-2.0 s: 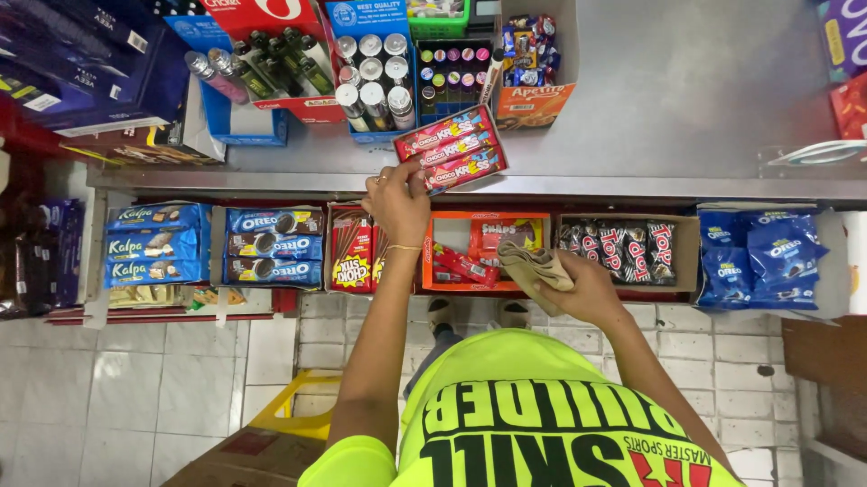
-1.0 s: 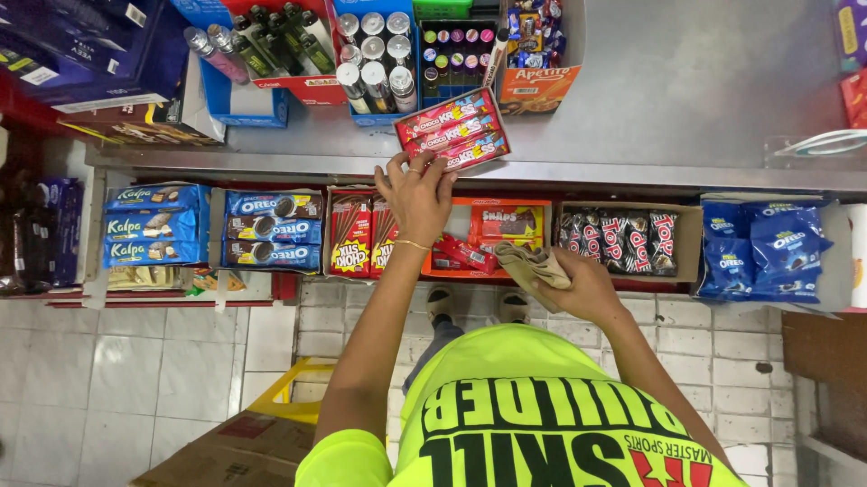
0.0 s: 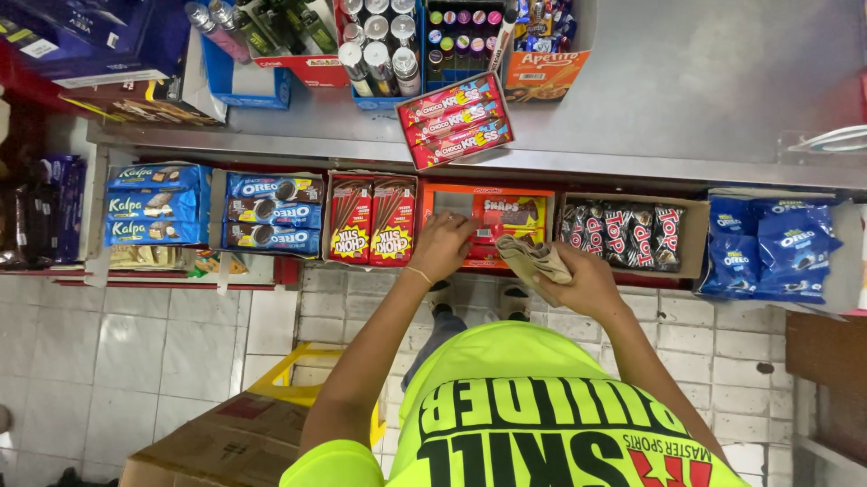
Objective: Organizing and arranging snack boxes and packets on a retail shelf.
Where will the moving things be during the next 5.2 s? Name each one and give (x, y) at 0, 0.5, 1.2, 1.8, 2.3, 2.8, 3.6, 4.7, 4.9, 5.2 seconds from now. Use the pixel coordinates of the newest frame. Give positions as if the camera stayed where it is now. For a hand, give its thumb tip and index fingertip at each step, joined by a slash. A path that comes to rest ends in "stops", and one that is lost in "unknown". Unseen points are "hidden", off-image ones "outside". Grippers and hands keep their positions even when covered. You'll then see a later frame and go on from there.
beige cleaning cloth: (532, 262) (520, 251) (509, 218) (483, 260) (536, 196) (478, 253) (536, 268) (558, 260) (557, 258) (542, 239)
red Choco Kress bar: (478, 238) (477, 228) (479, 256) (487, 238) (483, 252) (436, 200) (463, 115) (448, 119) stops
red Choco Kress bar: (447, 251) (447, 251) (447, 251) (447, 251) (447, 251) (447, 251) (447, 251) (499, 249) (500, 236) (488, 234)
left hand: (469, 243)/(479, 225) (465, 221)/(472, 205) (483, 256)/(480, 234) (454, 231)/(478, 234) (472, 251)/(478, 237) (425, 209)/(427, 189) (452, 132)/(456, 123) (491, 249)/(496, 242) (491, 235)/(488, 234) (469, 219)/(467, 220)
right hand: (537, 281)/(543, 251) (513, 275)/(523, 241) (502, 240)/(520, 209) (483, 283)/(491, 249) (523, 208)/(547, 191) (479, 279)/(484, 239) (534, 286)/(546, 250) (551, 278)/(564, 250) (552, 277)/(564, 246) (528, 248)/(544, 220)

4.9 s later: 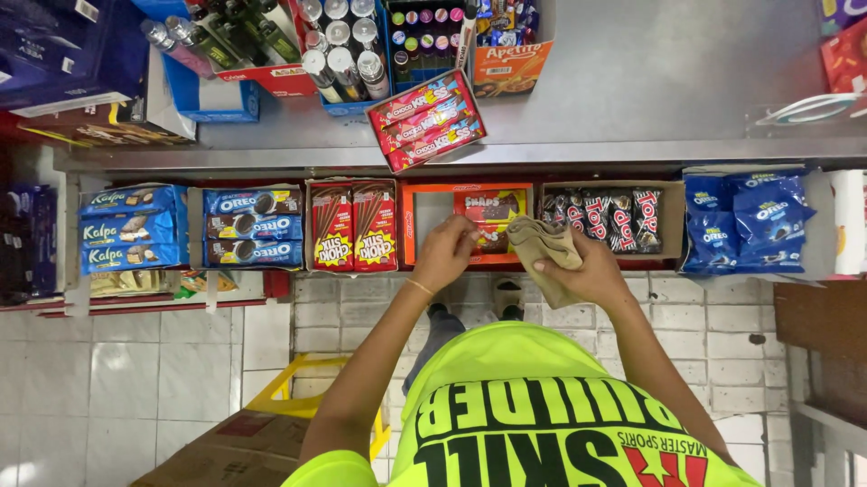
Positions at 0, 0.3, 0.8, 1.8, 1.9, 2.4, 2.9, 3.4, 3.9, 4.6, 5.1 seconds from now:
beige cleaning cloth: (545, 252) (527, 235) (505, 244) (533, 235) (530, 236) (479, 226) (502, 221) (535, 224) (500, 188) (462, 132) (458, 132)
red Choco Kress bar: (484, 237) (470, 236) (443, 223) (486, 218) (478, 217) (452, 217) (427, 218) (420, 211) (404, 173) (390, 120) (383, 118)
left hand: (476, 235)/(474, 235) (452, 222)/(450, 223) (403, 216)/(403, 219) (444, 186)/(461, 168) (435, 193)/(455, 176) (431, 208)/(447, 193) (380, 211)/(406, 186) (360, 209)/(381, 183) (375, 172)/(361, 159) (376, 138)/(363, 123) (389, 144)/(371, 120)
right hand: (542, 271)/(551, 239) (514, 245)/(528, 215) (495, 258)/(513, 229) (521, 249)/(525, 214) (519, 247)/(524, 214) (467, 238)/(479, 196) (494, 233)/(507, 201) (518, 232)/(526, 198) (483, 194)/(495, 159) (446, 133)/(458, 111) (434, 132)/(454, 106)

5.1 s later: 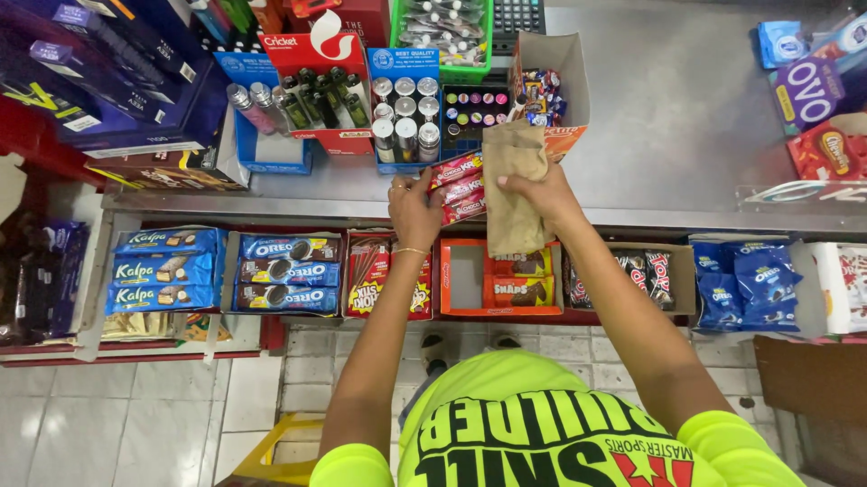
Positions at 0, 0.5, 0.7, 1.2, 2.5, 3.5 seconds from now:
beige cleaning cloth: (515, 187) (514, 192) (512, 190) (560, 211) (574, 247) (596, 281)
red Choco Kress display box: (470, 184) (467, 186) (467, 182) (475, 181) (501, 208) (511, 249)
red Choco Kress bar: (458, 169) (453, 169) (451, 166) (481, 160) (504, 189) (518, 229)
left hand: (444, 193)/(430, 171) (438, 196)/(430, 189) (438, 194)/(432, 184) (479, 197)/(473, 169) (480, 230)/(462, 219) (476, 244)/(484, 242)
right hand: (496, 185)/(511, 165) (500, 195)/(510, 173) (497, 193)/(505, 167) (545, 213)/(557, 196) (568, 243)/(574, 225) (595, 282)/(591, 258)

